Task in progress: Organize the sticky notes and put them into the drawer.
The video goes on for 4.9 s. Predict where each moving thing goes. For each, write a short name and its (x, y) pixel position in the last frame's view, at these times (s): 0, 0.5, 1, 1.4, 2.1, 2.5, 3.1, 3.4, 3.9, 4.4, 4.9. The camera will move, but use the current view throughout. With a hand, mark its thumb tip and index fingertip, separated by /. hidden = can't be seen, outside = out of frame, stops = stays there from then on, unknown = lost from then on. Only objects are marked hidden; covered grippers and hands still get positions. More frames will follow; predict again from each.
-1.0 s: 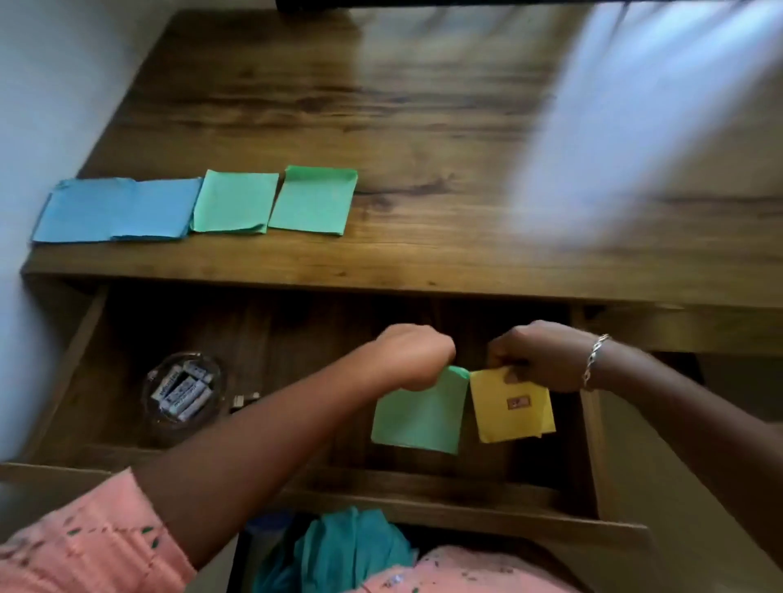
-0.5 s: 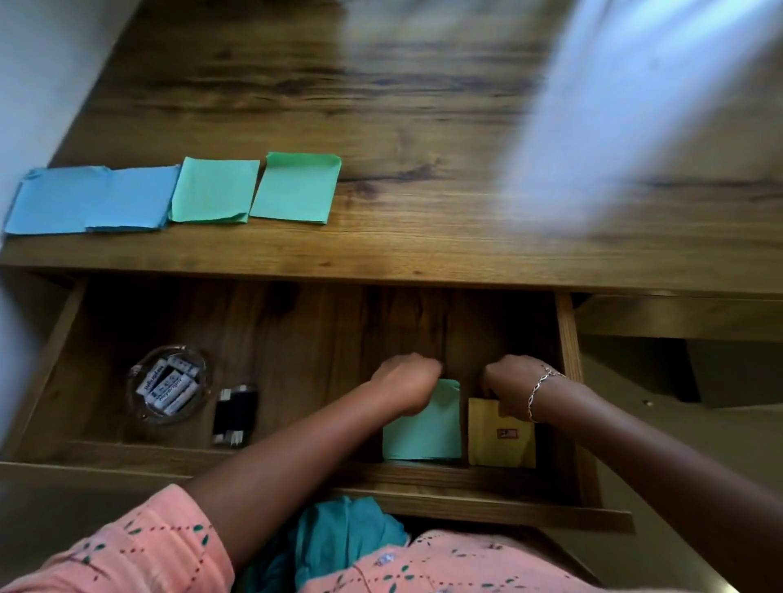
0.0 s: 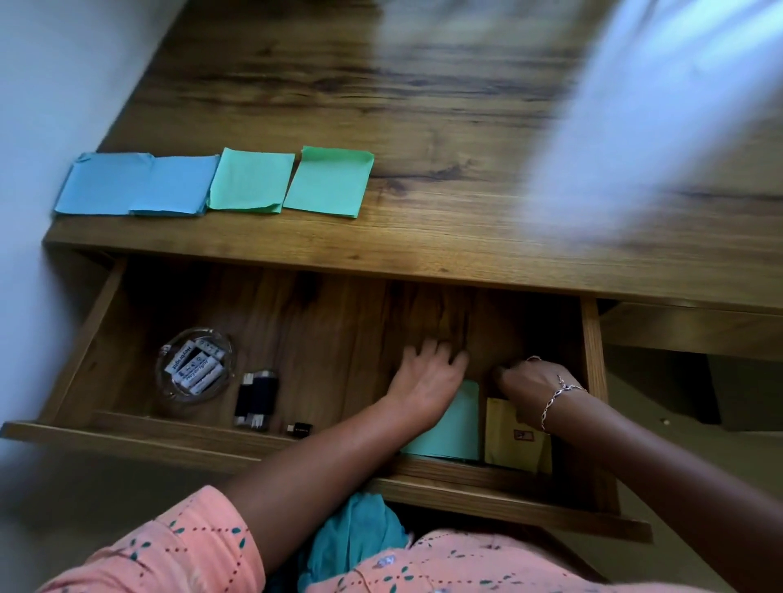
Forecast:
mint green sticky note stack: (445, 424) (440, 406) (440, 406) (440, 406) (440, 406) (440, 406) hidden hidden hidden hidden hidden
green sticky note stack: (252, 181) (252, 181) (252, 181) (258, 179) (245, 181) (358, 311) (437, 418) (441, 422) (431, 444) stops
green sticky note stack: (329, 181) (329, 181) (329, 181) (336, 191) (338, 184) (469, 300) (518, 430) (519, 431) (521, 449) stops
blue sticky note stack: (104, 183) (104, 183) (104, 183) (104, 183) (104, 183) (104, 183) (104, 183) (104, 183) (104, 183) (104, 183) (128, 192)
left hand: (442, 382)/(456, 344) (406, 312)/(399, 267) (258, 182)/(258, 146) (266, 187)/(266, 140) (258, 161)/(270, 151) (381, 274)/(410, 264) (441, 392)/(453, 367) (433, 405)/(451, 359) (414, 332)/(415, 279) (162, 180)/(158, 151) (127, 198)/(127, 143)
right hand: (519, 386)/(502, 377) (455, 298)/(455, 297) (347, 174)/(345, 154) (342, 189)/(340, 142) (355, 159)/(347, 145) (477, 264)/(456, 261) (533, 376)/(515, 375) (531, 394)/(522, 380) (462, 328)/(467, 309) (266, 207)/(267, 189) (188, 195)/(203, 146)

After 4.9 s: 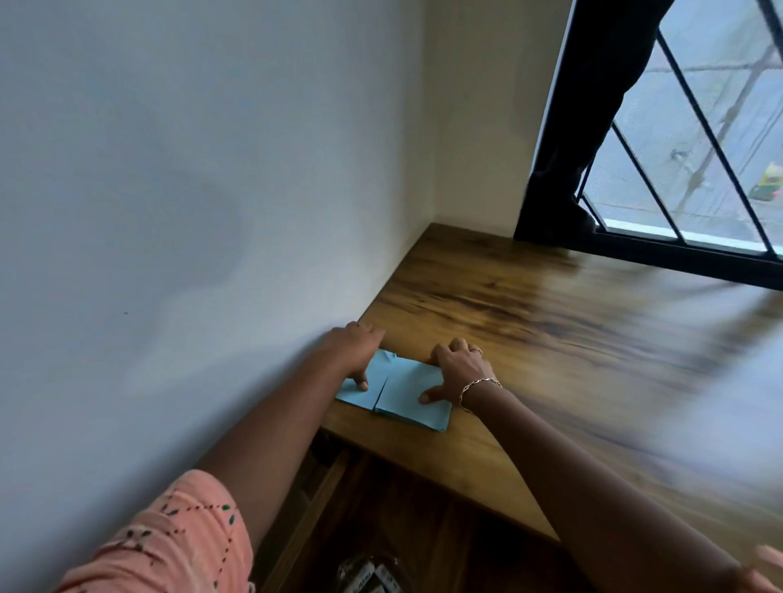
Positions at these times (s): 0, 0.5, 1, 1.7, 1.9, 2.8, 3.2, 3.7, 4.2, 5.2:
blue sticky note stack: (365, 380) (364, 379) (391, 431) outside outside outside outside outside outside hidden
blue sticky note stack: (415, 393) (416, 389) (479, 445) outside outside outside outside outside outside hidden
wooden desk drawer: (428, 544) (428, 544) (428, 544) (428, 544) (428, 544) (428, 544) (428, 544) (428, 544) (545, 586) (535, 537)
left hand: (361, 385)/(374, 337) (361, 382)/(368, 337) (411, 416)/(408, 387) outside outside outside outside outside outside (580, 579)/(570, 521)
right hand: (419, 400)/(436, 356) (418, 401)/(432, 358) (510, 416)/(494, 399) outside outside outside outside outside outside (566, 588)/(586, 526)

